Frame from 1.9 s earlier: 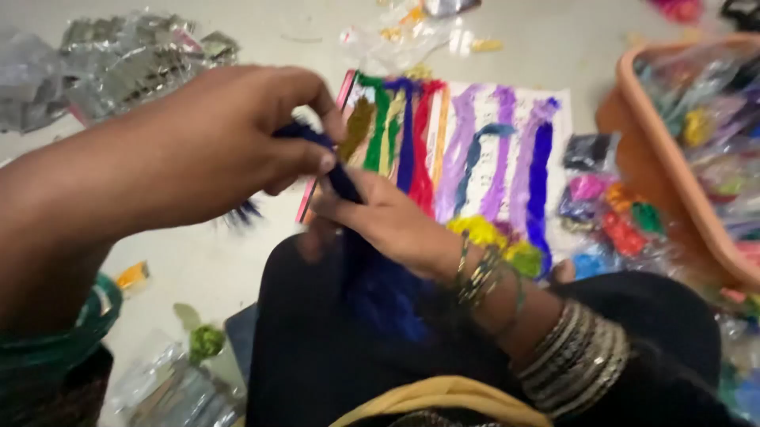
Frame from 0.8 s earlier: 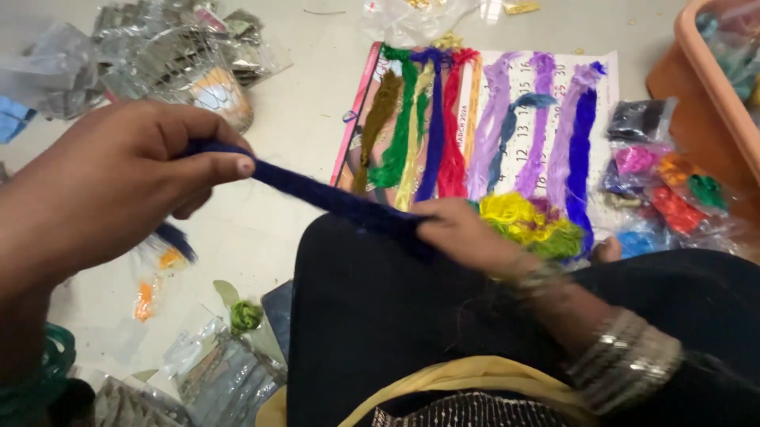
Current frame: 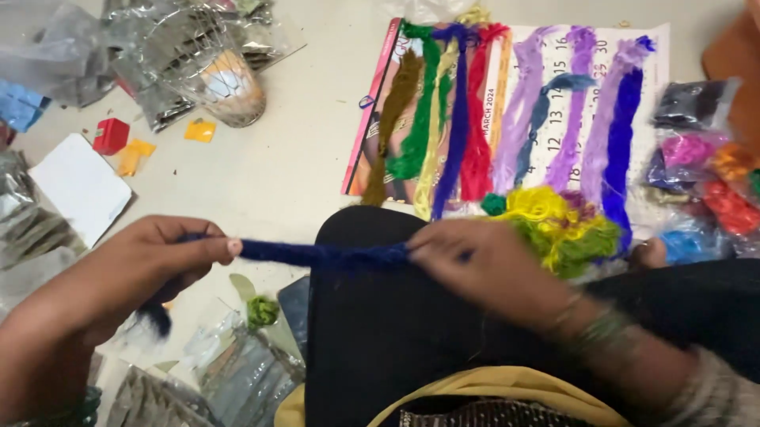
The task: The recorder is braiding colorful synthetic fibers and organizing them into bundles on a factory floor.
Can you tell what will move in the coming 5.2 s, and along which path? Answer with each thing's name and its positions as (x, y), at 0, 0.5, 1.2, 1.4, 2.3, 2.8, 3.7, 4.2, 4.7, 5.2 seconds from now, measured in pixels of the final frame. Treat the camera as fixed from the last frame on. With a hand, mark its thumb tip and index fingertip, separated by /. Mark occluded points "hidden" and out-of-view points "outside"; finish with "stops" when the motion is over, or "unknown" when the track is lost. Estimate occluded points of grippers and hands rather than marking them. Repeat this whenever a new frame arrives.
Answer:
navy blue fiber bundle: (297, 254) (311, 214) (293, 222) (289, 221) (289, 266) (270, 286) (240, 269) (259, 238) (297, 175) (325, 258)
left hand: (237, 244)/(227, 273) (244, 206)/(240, 235) (226, 209)/(221, 239) (237, 229)/(224, 244) (206, 292)/(216, 277) (179, 300)/(174, 288) (146, 277)/(139, 281) unknown
right hand: (423, 259)/(416, 243) (440, 231)/(423, 232) (387, 254)/(377, 200) (421, 219)/(404, 209) (417, 246)/(424, 222) (508, 222)/(494, 210) (529, 220)/(531, 218) (442, 247)/(435, 242) (446, 255)/(420, 237) (510, 223)/(498, 225)

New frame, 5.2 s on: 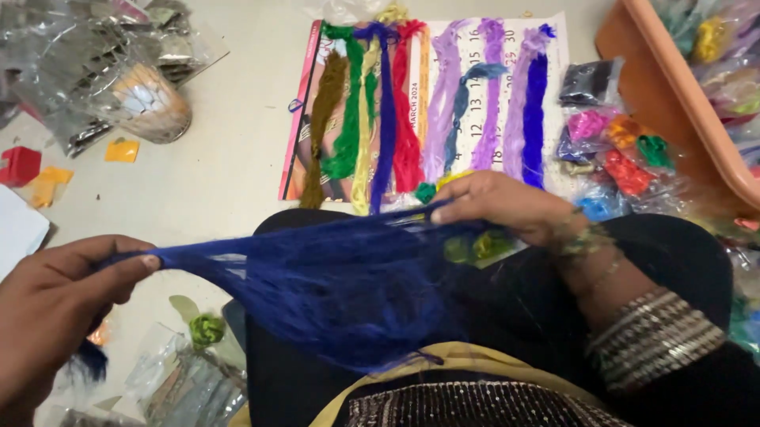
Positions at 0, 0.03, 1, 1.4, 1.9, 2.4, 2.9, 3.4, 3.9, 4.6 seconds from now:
navy blue fiber bundle: (261, 270) (259, 272) (249, 273) (226, 276) (254, 234) (243, 281) (282, 256) (225, 295) (227, 286) (183, 309)
left hand: (152, 265)/(156, 263) (151, 264)/(155, 264) (130, 273)/(143, 280) (154, 290)/(160, 277) (145, 261)/(155, 266) (196, 301)/(202, 297) (175, 288)/(173, 295) (108, 331)/(111, 332) (116, 336)/(114, 330) (72, 340)/(66, 329)
right hand: (438, 212)/(429, 216) (434, 221)/(425, 222) (457, 161)/(441, 188) (308, 262)/(276, 202) (448, 211)/(436, 219) (285, 292)/(253, 249) (460, 210)/(442, 213) (459, 188)/(458, 186) (424, 208)/(427, 201) (360, 283)/(343, 255)

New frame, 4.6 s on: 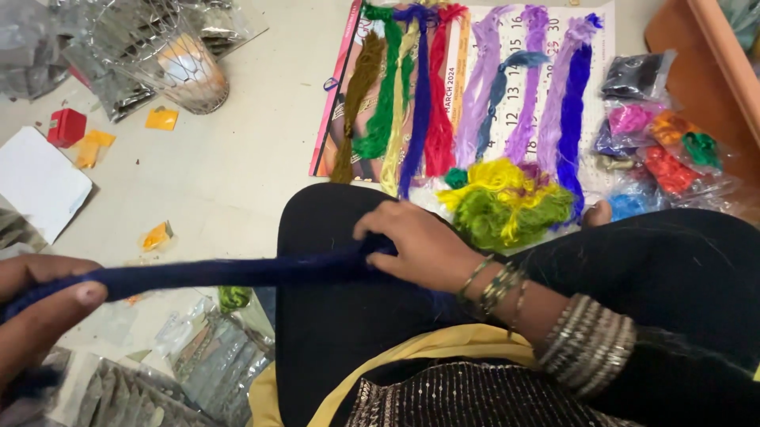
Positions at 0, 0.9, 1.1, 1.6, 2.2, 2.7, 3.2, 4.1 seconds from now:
navy blue fiber bundle: (202, 273) (347, 183) (395, 175) (351, 226) (361, 187) (394, 173) (384, 199) (440, 187)
left hand: (96, 295)/(91, 286) (320, 178)/(314, 169) (289, 208)/(283, 210) (323, 238)/(328, 236) (292, 212)/(301, 242) (326, 230)/(346, 228) (347, 175)/(373, 166) (356, 168)/(342, 146)
right hand: (376, 260)/(360, 230) (378, 231)/(338, 183) (499, 174)/(484, 197) (481, 177)/(470, 155) (406, 200)/(390, 194) (418, 176)/(393, 200) (412, 215)/(390, 227) (443, 179)/(408, 189)

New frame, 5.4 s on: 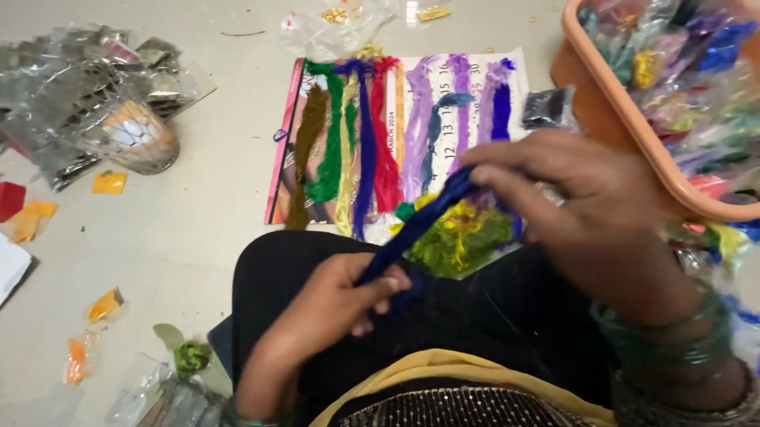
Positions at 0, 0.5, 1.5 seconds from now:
navy blue fiber bundle: (430, 213) (340, 238) (297, 210)
left hand: (393, 286)/(400, 288) (167, 346)/(185, 343) (166, 302)/(187, 291)
right hand: (488, 178)/(472, 166) (451, 177)/(441, 160) (413, 143)/(405, 132)

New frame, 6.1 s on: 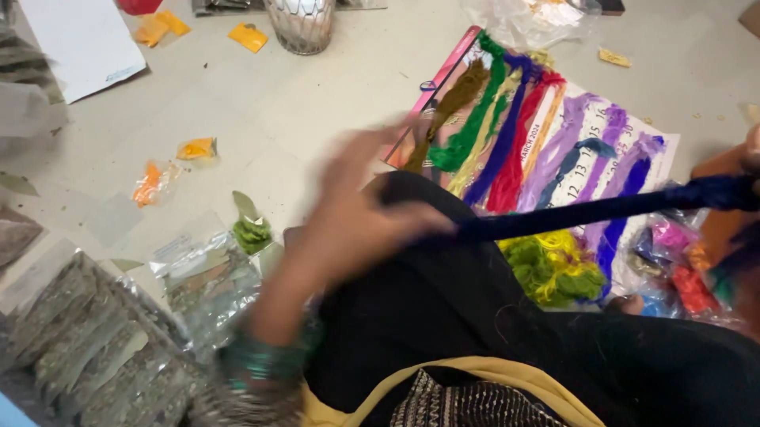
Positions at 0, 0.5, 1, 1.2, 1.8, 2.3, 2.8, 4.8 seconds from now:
navy blue fiber bundle: hidden (531, 192) (571, 207) (576, 209) (580, 224) (576, 213) (570, 205) (628, 134)
left hand: (445, 224)/(420, 120) (323, 191)/(332, 194) (249, 145)/(242, 145) (369, 118)/(370, 84) (625, 233)/(625, 248) (589, 196)/(594, 214) (587, 212)/(586, 219) (707, 131)/(706, 13)

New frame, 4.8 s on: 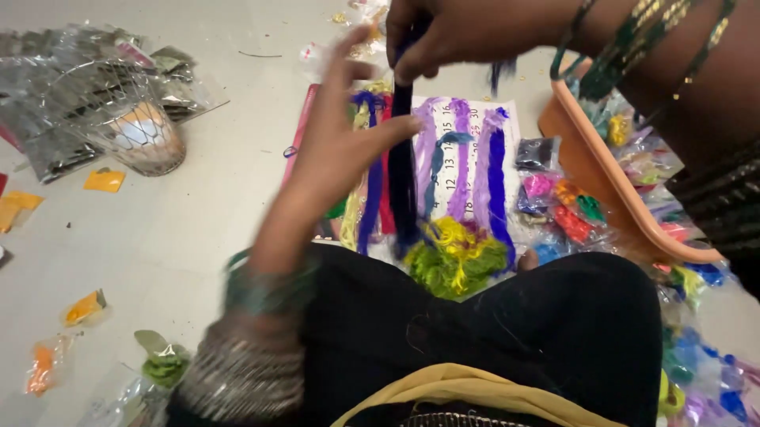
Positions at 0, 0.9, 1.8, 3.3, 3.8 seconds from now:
navy blue fiber bundle: (403, 130) (499, 154) (439, 130) (404, 137) (389, 138)
left hand: (409, 121)/(359, 44) (444, 174)/(425, 90) (419, 200)/(425, 212) (405, 216)/(390, 212) (399, 227)/(402, 214)
right hand: (402, 84)/(408, 72) (518, 77)/(521, 66) (471, 41)/(480, 30) (615, 222)/(608, 210) (460, 253)/(457, 249)

